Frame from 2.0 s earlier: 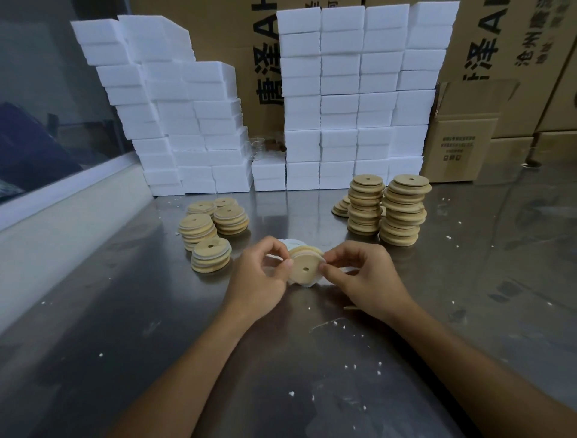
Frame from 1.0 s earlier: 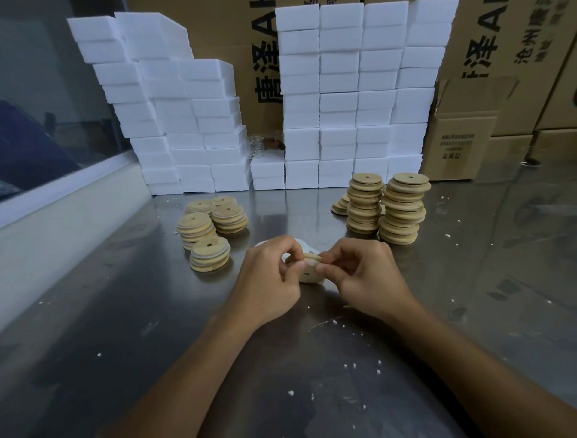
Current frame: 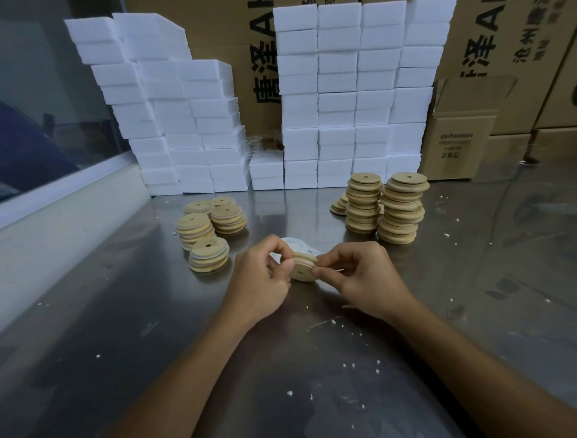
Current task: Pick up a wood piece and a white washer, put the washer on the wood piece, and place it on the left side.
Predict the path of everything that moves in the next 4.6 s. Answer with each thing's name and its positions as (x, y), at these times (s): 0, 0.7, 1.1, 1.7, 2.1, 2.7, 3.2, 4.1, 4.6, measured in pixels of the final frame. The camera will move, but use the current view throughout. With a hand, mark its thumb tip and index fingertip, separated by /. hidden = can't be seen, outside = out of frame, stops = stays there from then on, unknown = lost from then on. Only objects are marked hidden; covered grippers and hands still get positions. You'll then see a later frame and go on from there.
round wooden disc: (303, 267) (307, 269) (306, 267) (293, 251) (219, 239) (208, 242) stops
white ring washer: (304, 265) (307, 266) (307, 264) (293, 251) (219, 240) (208, 245) hidden hidden hidden
round wooden disc: (408, 181) (408, 181) (408, 181) (408, 181) (408, 181) (408, 181) (408, 181) (400, 181) (337, 215)
left hand: (287, 259)/(288, 261) (300, 261)/(302, 260) (295, 258)/(293, 260) (266, 254)/(270, 257) (221, 254)/(220, 250) (213, 246)/(216, 247) (253, 255)/(253, 263) (272, 258)/(268, 262) (278, 263)/(272, 267)
right hand: (316, 272)/(317, 268) (312, 263)/(310, 261) (309, 270)/(321, 266) (322, 253)/(326, 257) (330, 249)/(334, 254) (334, 245)/(335, 249) (385, 204)/(434, 188) (382, 196)/(410, 180) (341, 221)/(346, 220)

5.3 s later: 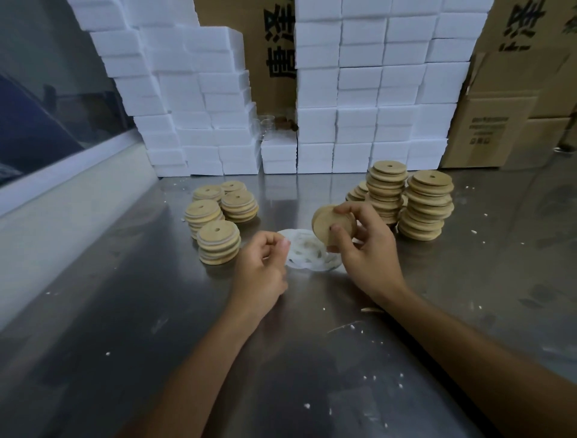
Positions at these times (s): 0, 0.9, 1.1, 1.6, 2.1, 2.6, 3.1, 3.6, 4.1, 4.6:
round wooden disc: (333, 225) (318, 260) (316, 257) stops
white ring washer: (296, 250) (314, 259) (312, 257) (313, 261) stops
left hand: (284, 240)/(287, 249) (300, 245)/(304, 249) (296, 245)/(297, 250) (295, 251)/(294, 253) (296, 255)/(295, 254) (289, 251)/(292, 250) (288, 250)/(291, 250) (293, 252)/(295, 250) (295, 256)/(296, 252) (292, 255)/(291, 255)
right hand: (334, 228)/(335, 213) (323, 243)/(319, 244) (323, 244)/(323, 244) (325, 248)/(326, 250) (324, 255)/(329, 256) (321, 259)/(326, 257) (327, 262)/(330, 261) (324, 258)/(328, 254) (323, 258)/(327, 255) (329, 265)/(334, 266)

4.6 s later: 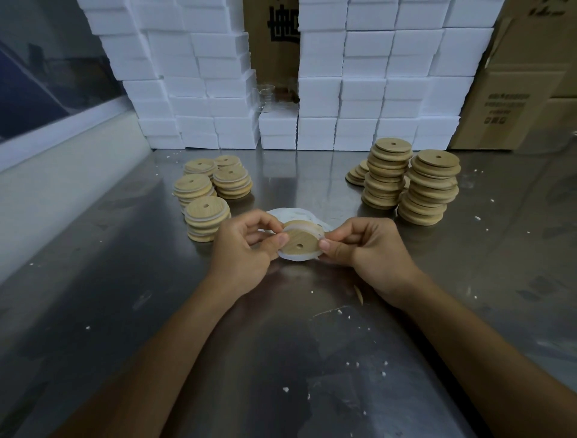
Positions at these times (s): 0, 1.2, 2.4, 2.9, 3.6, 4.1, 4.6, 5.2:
left hand: (283, 236)/(280, 235) (294, 233)/(292, 231) (294, 236)/(291, 231) (301, 238)/(298, 236) (290, 231)/(287, 232) (289, 230)/(290, 230) (296, 233)/(295, 229) (287, 230)/(288, 231)
right hand: (321, 247)/(326, 248) (316, 241)/(315, 235) (321, 237)/(320, 234) (316, 242)/(318, 240) (315, 245)/(315, 245) (314, 242)/(312, 238) stops

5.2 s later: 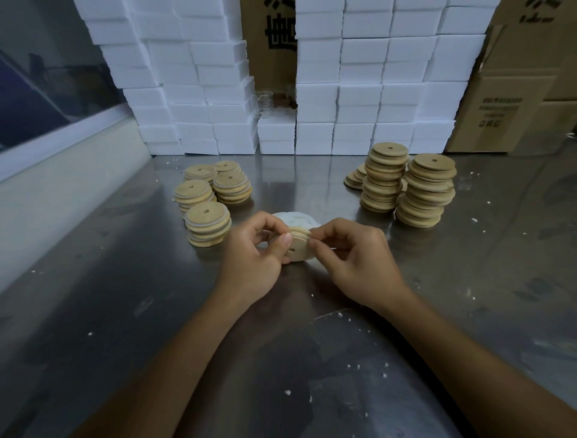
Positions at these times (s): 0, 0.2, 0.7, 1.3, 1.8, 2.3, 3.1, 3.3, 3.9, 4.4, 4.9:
round wooden disc: (297, 245) (296, 245) (300, 244) (286, 222) (196, 204) (232, 187) stops
white ring washer: (298, 245) (297, 245) (300, 244) (286, 222) (197, 206) hidden hidden hidden hidden hidden hidden
round wooden disc: (433, 163) (433, 163) (433, 163) (433, 163) (433, 163) (433, 163) (433, 163) (433, 163) (431, 163) (411, 163) (357, 221)
short stack of wooden discs: (429, 178) (429, 178) (429, 178) (429, 178) (429, 178) (429, 178) (429, 178) (429, 178) (425, 178) (405, 178) (357, 235)
stack of wooden discs with washers: (208, 232) (208, 232) (208, 232) (208, 232) (208, 232) (212, 229) (237, 206) stops
left hand: (287, 234)/(288, 235) (286, 235)/(287, 235) (282, 237)/(283, 237) (262, 218)/(264, 219) (188, 209)/(192, 215) (193, 228)/(192, 238) (238, 236)/(242, 214) (252, 234)/(259, 224) (276, 244)/(277, 232) (275, 242)/(275, 231) (289, 250)/(289, 225)
right hand: (313, 243)/(311, 238) (313, 243)/(311, 240) (318, 239)/(315, 234) (313, 239)/(318, 223) (321, 235)/(320, 233) (322, 236)/(320, 236) (362, 216)/(364, 208) (418, 197)/(457, 186) (409, 182)/(442, 157) (398, 187)/(416, 161) (346, 239)/(358, 213)

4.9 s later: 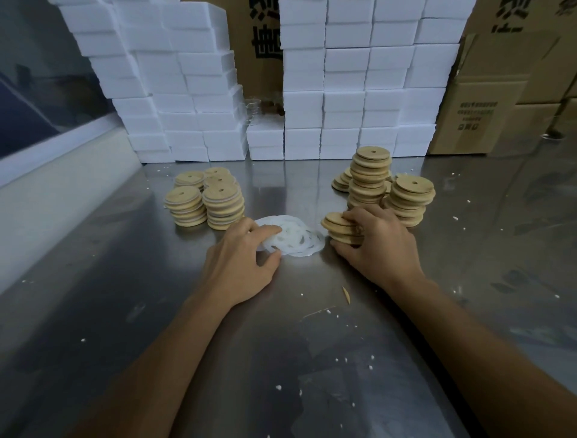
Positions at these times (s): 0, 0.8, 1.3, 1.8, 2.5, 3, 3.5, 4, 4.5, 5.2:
round wooden disc: (343, 221) (345, 210) (332, 212) (300, 244) (296, 243) (293, 243) (290, 241) (295, 245) (294, 244) (290, 245)
white ring washer: hidden (293, 236) (295, 249) (297, 248) (295, 247) (293, 249) (289, 247) (296, 251) (293, 250) (290, 249)
left hand: (279, 251)/(278, 227) (281, 235)/(284, 242) (283, 236)/(285, 232) (283, 232)/(283, 234) (286, 231)/(288, 234) (276, 237)/(279, 237) (269, 239)/(271, 240) (289, 241)/(290, 239) (281, 240)/(282, 242) (272, 241)/(270, 243)
right hand: (334, 240)/(344, 214) (333, 224)/(343, 204) (328, 220)/(328, 209) (300, 234)/(298, 235) (311, 236)/(311, 236) (311, 237)/(311, 238) (310, 241)/(310, 236) (305, 241)/(299, 234) (307, 240)/(307, 234) (307, 246)/(310, 244)

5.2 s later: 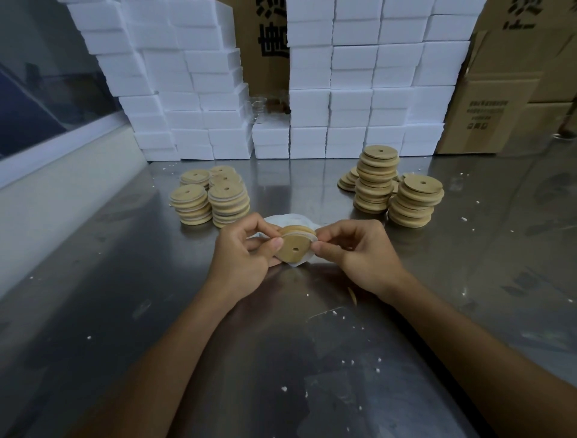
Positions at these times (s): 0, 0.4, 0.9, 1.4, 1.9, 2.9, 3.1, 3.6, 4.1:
left hand: (278, 241)/(276, 242) (277, 240)/(277, 239) (289, 240)/(287, 243) (285, 239)/(284, 239) (277, 240)/(278, 239) (295, 237)/(299, 233) (296, 241)/(299, 240) (287, 239)/(288, 239) (281, 240)/(282, 245)
right hand: (313, 246)/(316, 244) (316, 247)/(316, 244) (307, 245)/(309, 240) (311, 242)/(311, 239) (310, 240)/(309, 237) (311, 237)/(307, 234) (315, 238)/(310, 236) (308, 248)/(312, 243) (316, 235)/(319, 237)

